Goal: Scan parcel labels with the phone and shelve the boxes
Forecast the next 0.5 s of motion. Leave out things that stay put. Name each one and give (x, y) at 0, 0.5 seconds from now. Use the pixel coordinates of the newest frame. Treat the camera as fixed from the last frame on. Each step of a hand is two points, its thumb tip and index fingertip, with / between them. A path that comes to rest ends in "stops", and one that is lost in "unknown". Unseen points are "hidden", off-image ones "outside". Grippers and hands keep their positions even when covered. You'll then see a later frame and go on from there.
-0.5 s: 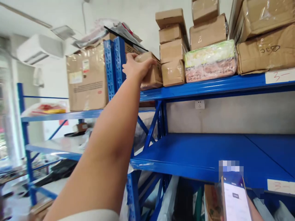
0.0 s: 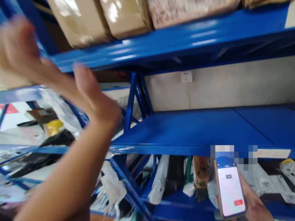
narrow printed cardboard box: (201, 172) (202, 166)

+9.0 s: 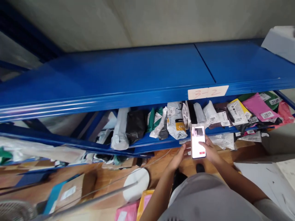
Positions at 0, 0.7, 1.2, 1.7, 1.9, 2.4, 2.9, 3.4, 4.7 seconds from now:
smartphone: (198, 142) (205, 140) (209, 140) (208, 140) (207, 141) (208, 141) (208, 140) (216, 138) (221, 133)
left hand: (186, 143)/(193, 143) (198, 140)/(203, 134) (205, 140)/(204, 131) (203, 140)/(203, 133) (207, 147)/(201, 133) (209, 157)/(201, 133) (204, 146)/(203, 132) (222, 145)/(214, 130) (214, 128)/(217, 128)
right hand: (198, 143)/(199, 136) (210, 144)/(207, 135) (208, 138)/(207, 134) (210, 145)/(207, 134) (212, 148)/(208, 134) (213, 147)/(209, 134) (211, 144)/(208, 133) (222, 129)/(207, 136) (221, 137)/(221, 129)

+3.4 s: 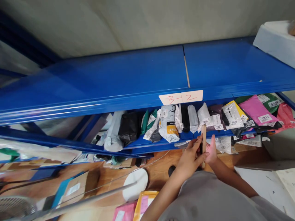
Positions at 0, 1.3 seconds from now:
smartphone: (204, 145) (211, 138)
left hand: (208, 153)/(202, 135) (203, 134)/(208, 132)
right hand: (212, 134)/(195, 141) (211, 143)/(213, 134)

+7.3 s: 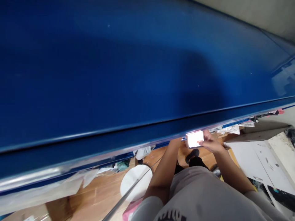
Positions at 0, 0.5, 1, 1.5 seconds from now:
smartphone: (195, 139) (202, 138) (210, 135) (204, 135)
right hand: (197, 144)/(200, 134) (204, 146)/(201, 125) (216, 144)/(211, 127) (210, 139)/(204, 127)

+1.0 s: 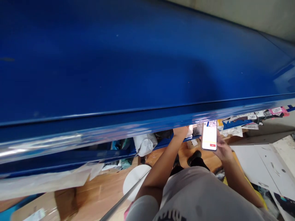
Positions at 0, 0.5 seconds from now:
right hand: (215, 144)/(211, 126) (210, 139)/(204, 126)

